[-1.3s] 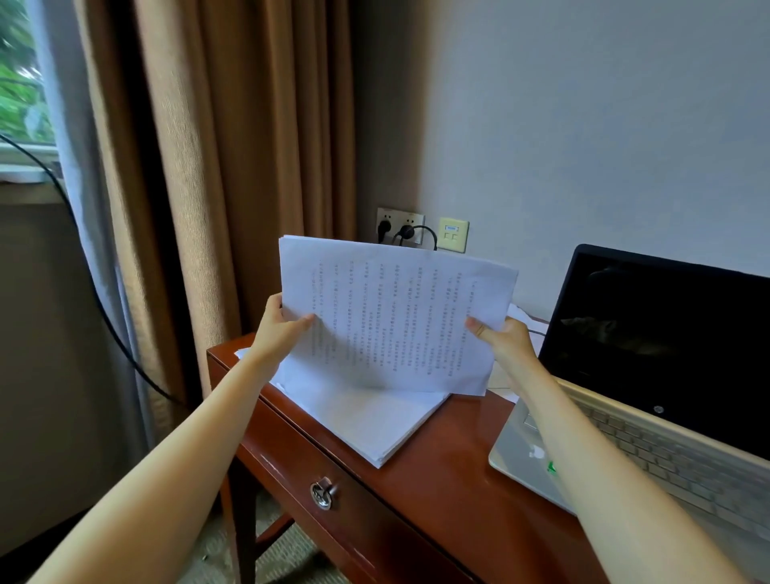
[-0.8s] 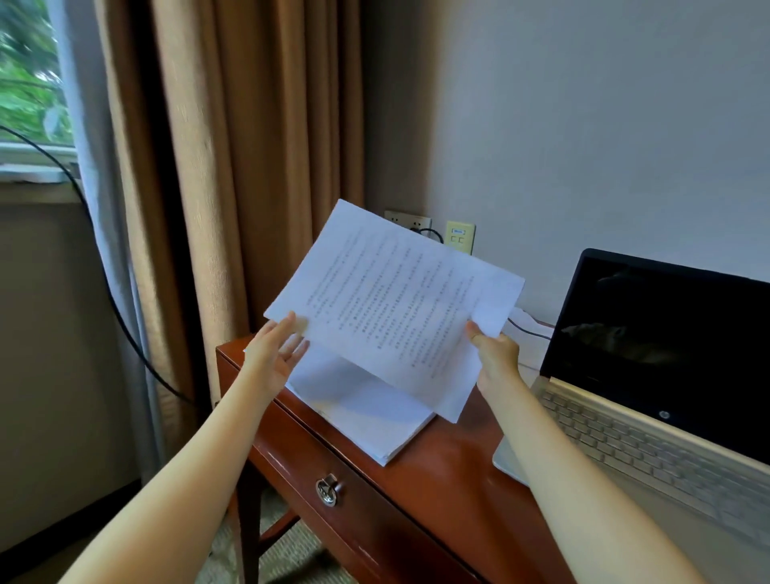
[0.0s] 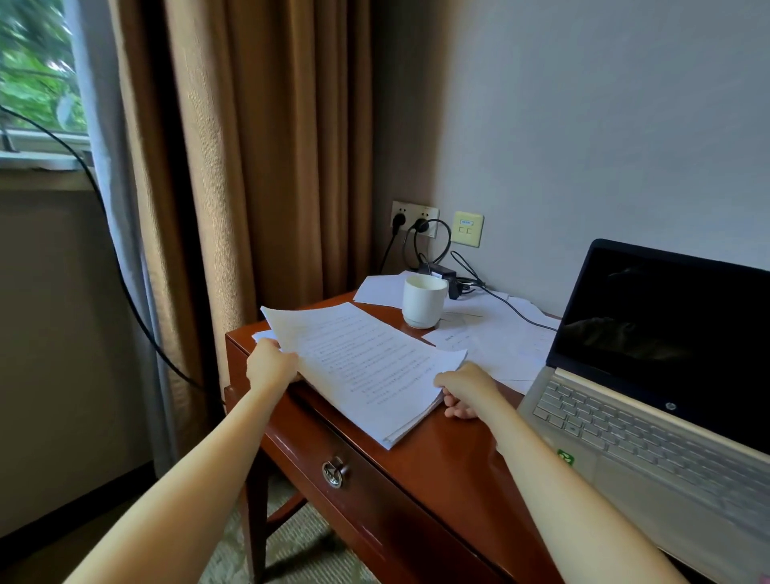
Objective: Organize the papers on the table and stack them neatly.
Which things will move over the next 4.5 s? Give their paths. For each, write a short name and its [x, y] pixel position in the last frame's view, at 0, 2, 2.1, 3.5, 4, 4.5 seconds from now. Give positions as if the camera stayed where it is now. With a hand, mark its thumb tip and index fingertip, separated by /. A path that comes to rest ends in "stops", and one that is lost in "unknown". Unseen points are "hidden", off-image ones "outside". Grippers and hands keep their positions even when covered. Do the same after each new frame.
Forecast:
thick bunch of white sheets: [391, 290] [407, 271] [406, 270] hidden [421, 275] [435, 265]
left hand: [287, 357]/[285, 350] [395, 293]/[393, 292] [393, 293]/[393, 288] unknown
right hand: [441, 383]/[444, 388] [435, 307]/[435, 310] [438, 304]/[438, 305] unknown

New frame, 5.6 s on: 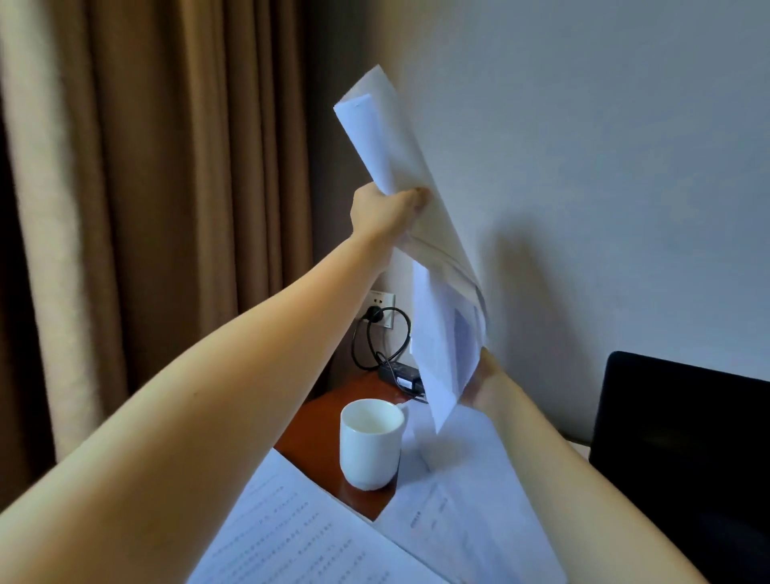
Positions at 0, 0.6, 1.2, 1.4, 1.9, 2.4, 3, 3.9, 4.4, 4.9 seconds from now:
thick bunch of white sheets: hidden hidden [415, 476] outside outside outside outside outside outside outside

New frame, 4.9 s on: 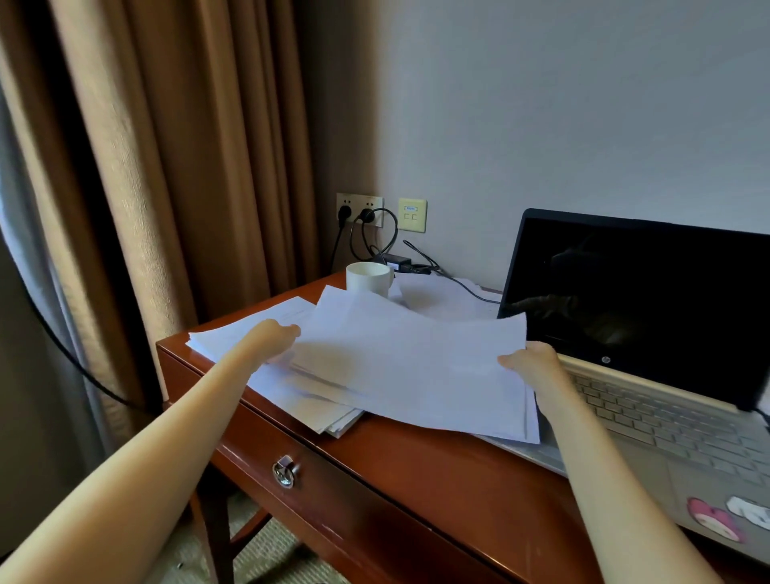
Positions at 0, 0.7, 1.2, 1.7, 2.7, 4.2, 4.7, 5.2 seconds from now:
thick bunch of white sheets: [409, 365] [422, 376] [399, 324] [350, 262] [338, 284] [293, 361] [291, 345] [291, 345]
pair of printed form sheets: [445, 303] [445, 303] [445, 303] [445, 303] [445, 303] [445, 303] [421, 313] [421, 297]
left hand: [295, 326]/[286, 335] [325, 339]/[311, 341] [306, 330]/[305, 309] [272, 257]/[262, 247] [270, 279]/[268, 274] [244, 368]/[224, 338] [382, 358]/[385, 350] [381, 356]/[389, 359]
right hand: [499, 359]/[502, 354] [503, 365]/[500, 357] [488, 342]/[529, 335] [445, 290]/[457, 277] [433, 295]/[429, 288] [388, 375]/[391, 387] [429, 361]/[421, 350] [446, 339]/[450, 315]

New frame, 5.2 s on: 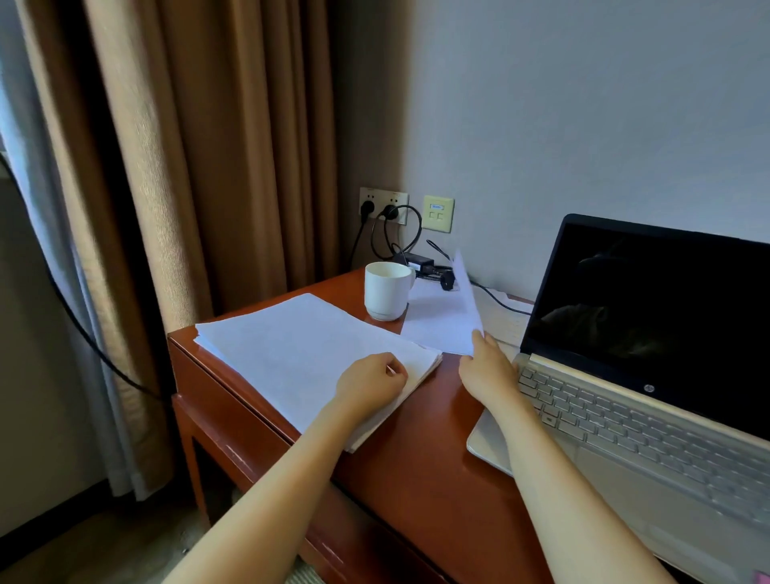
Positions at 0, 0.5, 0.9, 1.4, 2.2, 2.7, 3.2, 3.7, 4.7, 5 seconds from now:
pair of printed form sheets: [448, 313] [423, 296] [414, 333] [414, 346] [409, 319] [387, 288] [361, 319] [350, 320] [305, 351] [305, 351]
left hand: [396, 366]/[405, 369] [404, 347]/[395, 333] [373, 362]/[392, 349] [364, 348]/[381, 332] [372, 329]/[383, 285] [278, 281]/[279, 248] [276, 311]/[265, 296] [292, 340]/[275, 324] [320, 335]/[313, 303] [406, 348]/[391, 328]
right hand: [469, 352]/[474, 326] [429, 365]/[402, 334] [382, 361]/[399, 331] [432, 355]/[430, 345] [427, 290]/[423, 279] [470, 311]/[500, 296] [461, 314]/[458, 304] [422, 347]/[417, 334] [442, 364]/[432, 376] [459, 360]/[439, 356]

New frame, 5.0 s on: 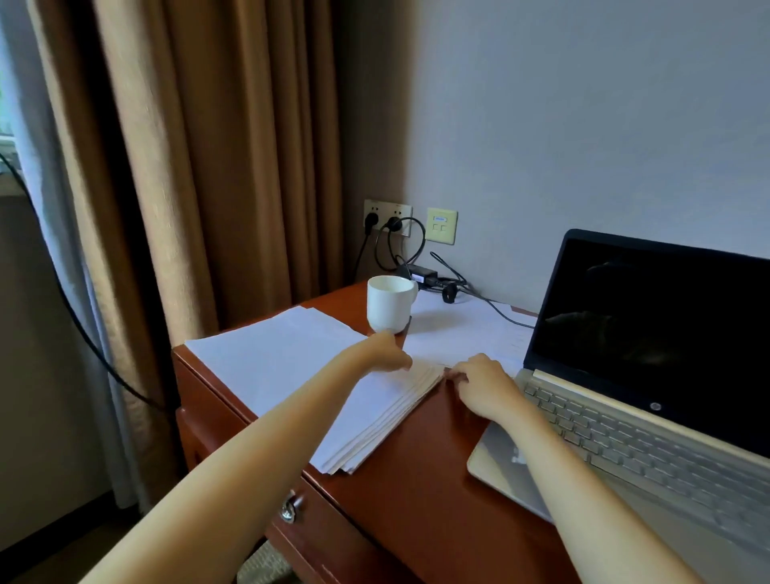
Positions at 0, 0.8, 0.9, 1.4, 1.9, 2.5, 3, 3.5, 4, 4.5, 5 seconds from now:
white sheets with printed table: [463, 337] [470, 328] [469, 328] [466, 331] [457, 322] [465, 292] [410, 312] [399, 339] [405, 343] [390, 371] [395, 387]
left hand: [408, 363]/[394, 343] [449, 331]/[426, 327] [448, 331]/[428, 329] [447, 334]/[431, 338] [451, 343]/[444, 352] [443, 320]/[455, 326] [365, 350]/[384, 334] [331, 403]/[338, 386] [326, 397]/[323, 390] [327, 356]/[325, 373] [348, 374]/[327, 389]
right hand: [461, 375]/[441, 370] [478, 349]/[492, 327] [481, 349]/[507, 321] [509, 337]/[498, 331] [462, 310]/[457, 314] [483, 294]/[481, 303] [455, 311]/[446, 300] [426, 376]/[434, 345] [466, 386]/[495, 364] [452, 403]/[437, 367] [448, 413]/[434, 364]

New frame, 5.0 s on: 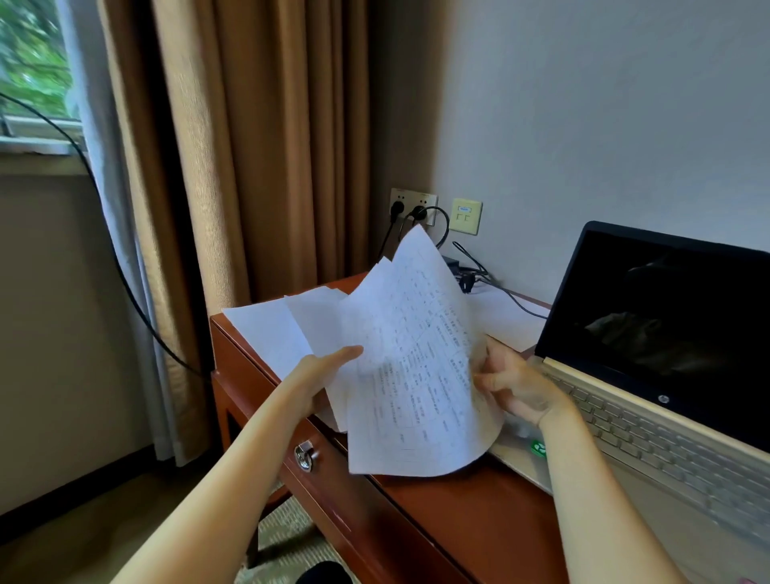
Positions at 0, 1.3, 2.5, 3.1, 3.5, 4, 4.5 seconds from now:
white sheets with printed table: [407, 361] [331, 357] [328, 344] stops
single blank white sheet: [508, 317] [508, 317] [508, 317] [477, 263] [465, 261] [466, 264] [452, 216]
left hand: [364, 347]/[345, 360] [295, 354]/[246, 350] [435, 324]/[433, 302] [448, 331]/[457, 320] [449, 325]/[456, 315] [446, 322]/[454, 310] [449, 318]/[453, 308]
right hand: [452, 384]/[443, 342] [439, 379]/[442, 350] [479, 339]/[487, 330] [484, 326]/[497, 332] [484, 321]/[501, 325] [497, 315]/[495, 314] [505, 257]/[509, 266]

